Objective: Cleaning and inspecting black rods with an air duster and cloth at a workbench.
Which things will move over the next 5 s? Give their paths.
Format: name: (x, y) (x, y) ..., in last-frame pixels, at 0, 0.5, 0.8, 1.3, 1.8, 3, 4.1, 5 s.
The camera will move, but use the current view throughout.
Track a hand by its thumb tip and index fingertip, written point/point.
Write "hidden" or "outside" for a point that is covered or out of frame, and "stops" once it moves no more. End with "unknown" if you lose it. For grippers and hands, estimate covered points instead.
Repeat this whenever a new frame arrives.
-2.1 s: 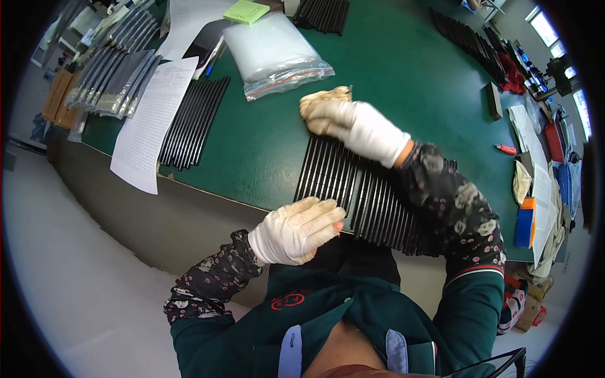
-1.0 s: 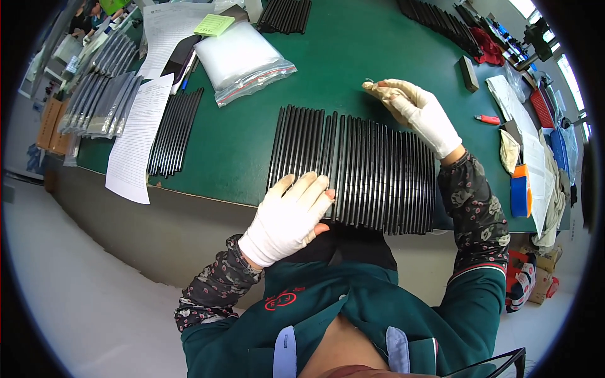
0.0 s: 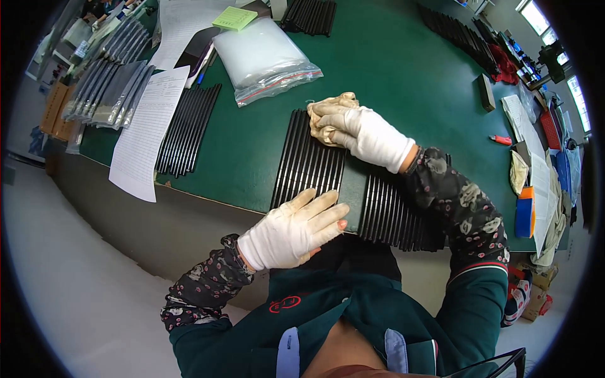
beige wiping cloth: (329, 115) (297, 168) (362, 88) (436, 117) (342, 184) (455, 115) (371, 192) (477, 132)
row of black rods: (338, 178) (340, 148) (340, 174) (366, 179) (321, 158) (343, 177) (336, 176) (343, 179)
left hand: (313, 248)/(343, 224) (312, 253)/(338, 228) (308, 252)/(341, 225) (371, 266)/(405, 234) (338, 275)/(374, 248) (386, 287)/(428, 258) (369, 285)/(402, 261) (422, 277)/(458, 244)
right hand: (326, 137)/(316, 129) (305, 196)/(290, 190) (365, 91)/(356, 79) (443, 116)/(433, 105) (346, 223)/(332, 213) (462, 115)/(450, 101) (378, 226)/(370, 217) (487, 129)/(475, 116)

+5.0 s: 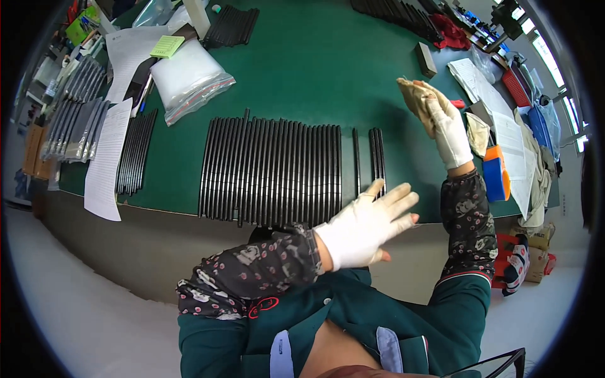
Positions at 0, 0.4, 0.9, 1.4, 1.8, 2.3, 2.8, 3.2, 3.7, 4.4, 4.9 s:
beige wiping cloth: (416, 100) (344, 177) (321, 152) (345, 100) (412, 131) (351, 195) (334, 280) (336, 248) (398, 130) stops
row of black rods: (276, 173) (284, 170) (278, 169) (296, 187) stops
left hand: (380, 261)/(412, 222) (338, 268)/(372, 238) (336, 271)/(374, 241) (335, 269)/(371, 241) (325, 230)/(370, 201) (343, 161)/(368, 142) (344, 161)/(367, 142) (350, 163)/(372, 142) (345, 167)/(367, 145) (338, 171)/(365, 146) (341, 170)/(366, 146)
right hand: (426, 94)/(412, 85) (360, 210)/(345, 197) (328, 184)/(316, 168) (344, 117)/(333, 101) (400, 152)/(407, 123) (354, 232)/(341, 220) (344, 288)/(337, 288) (351, 269)/(338, 256) (387, 151)/(385, 139) (384, 153)/(384, 141) (384, 156)/(384, 141)

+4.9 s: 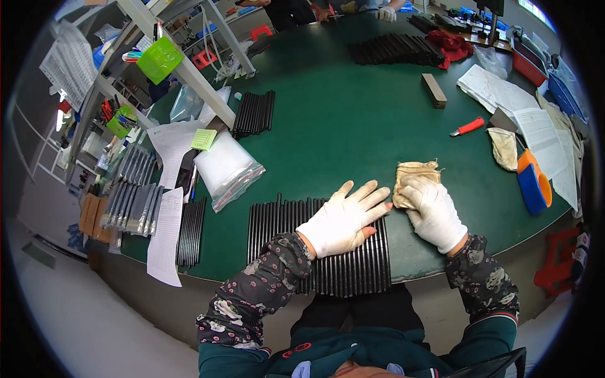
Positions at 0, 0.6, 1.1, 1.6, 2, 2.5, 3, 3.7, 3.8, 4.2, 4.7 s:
beige wiping cloth: (414, 180) (413, 175) (415, 176) (412, 176) (324, 263) (314, 333) (283, 298) (279, 251) (282, 294) (269, 333) (240, 299)
row of black rods: (321, 261) (321, 261) (321, 261) (314, 257) (302, 259) (301, 248) stops
left hand: (370, 231)/(389, 203) (357, 219)/(373, 186) (283, 206)/(288, 192) (323, 232)/(333, 199) (323, 230)/(339, 202) (330, 230)/(344, 201) unknown
right hand: (409, 208)/(404, 194) (409, 203)/(406, 185) (412, 201)/(407, 184) (411, 196)/(412, 169) (341, 283)/(331, 271) (325, 342)/(314, 332) (302, 321)/(284, 308) (290, 274)/(277, 258) (284, 315)/(279, 303) (278, 335)/(266, 329) (254, 310)/(246, 303)

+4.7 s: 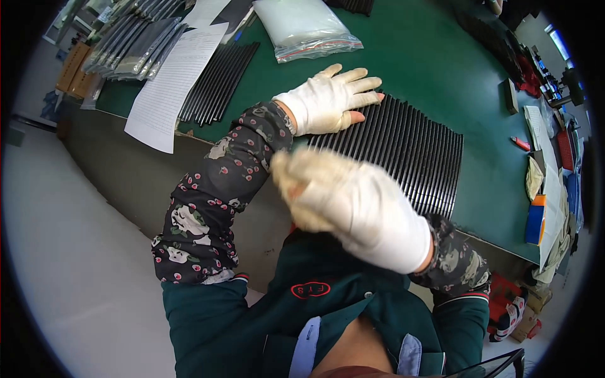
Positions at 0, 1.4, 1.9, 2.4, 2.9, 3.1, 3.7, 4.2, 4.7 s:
beige wiping cloth: (301, 189) (357, 144) (304, 249) (439, 132) (479, 151) (479, 150) (475, 148) (467, 123) (348, 114)
left hand: (357, 116)/(380, 96) (340, 112)/(367, 92) (341, 112)/(367, 93) (345, 114)/(358, 83) (327, 209)/(332, 189) (330, 206)/(339, 190) (350, 209)/(343, 183) (352, 201)/(346, 180) (348, 195)/(354, 180)
right hand: (315, 211)/(312, 198) (347, 190)/(339, 180) (321, 256)/(311, 252) (455, 154)/(455, 131) (469, 165)/(474, 152) (469, 171)/(476, 153) (466, 166)/(477, 148) (462, 144)/(466, 128) (357, 146)/(352, 138)

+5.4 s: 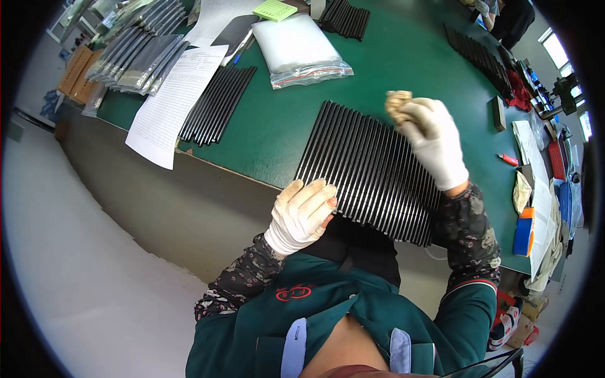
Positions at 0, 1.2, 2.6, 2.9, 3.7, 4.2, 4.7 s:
beige wiping cloth: (399, 108) (450, 130) stops
red utility knife: (509, 160) (504, 154) (349, 172) stops
left hand: (332, 212)/(337, 199) (263, 161)/(260, 147) (315, 213)/(315, 195) stops
right hand: (403, 123)/(406, 112) (504, 164)/(507, 159) (371, 186)/(363, 169) unknown

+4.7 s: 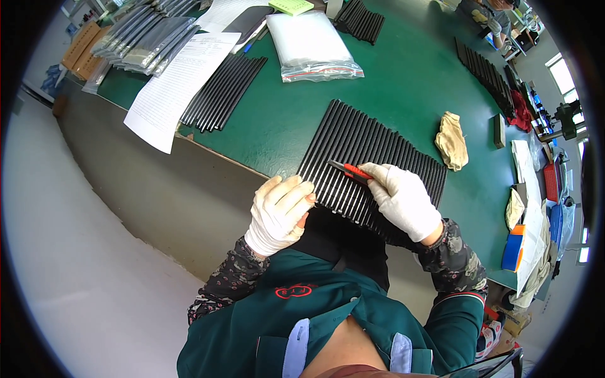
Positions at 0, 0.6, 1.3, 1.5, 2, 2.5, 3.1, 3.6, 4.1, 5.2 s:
red utility knife: (352, 171) (354, 171) (351, 171) (350, 170) (354, 171) (351, 171) (353, 170) (350, 170) (351, 180) (334, 179)
left hand: (310, 209)/(316, 192) (310, 207)/(315, 191) (309, 205)/(316, 191) (310, 205)/(317, 191) (310, 207)/(314, 192) (309, 206)/(314, 191) (310, 206)/(317, 192) (311, 206)/(317, 192) (311, 211)/(311, 194) (294, 193)/(302, 181)
right hand: (368, 183)/(362, 168) (371, 183)/(365, 169) (368, 184)/(363, 170) (368, 185)/(364, 169) (370, 183)/(366, 169) (368, 185)/(362, 169) (370, 183)/(364, 170) (369, 184)/(362, 168) (370, 194)/(363, 179) (353, 195)/(346, 178)

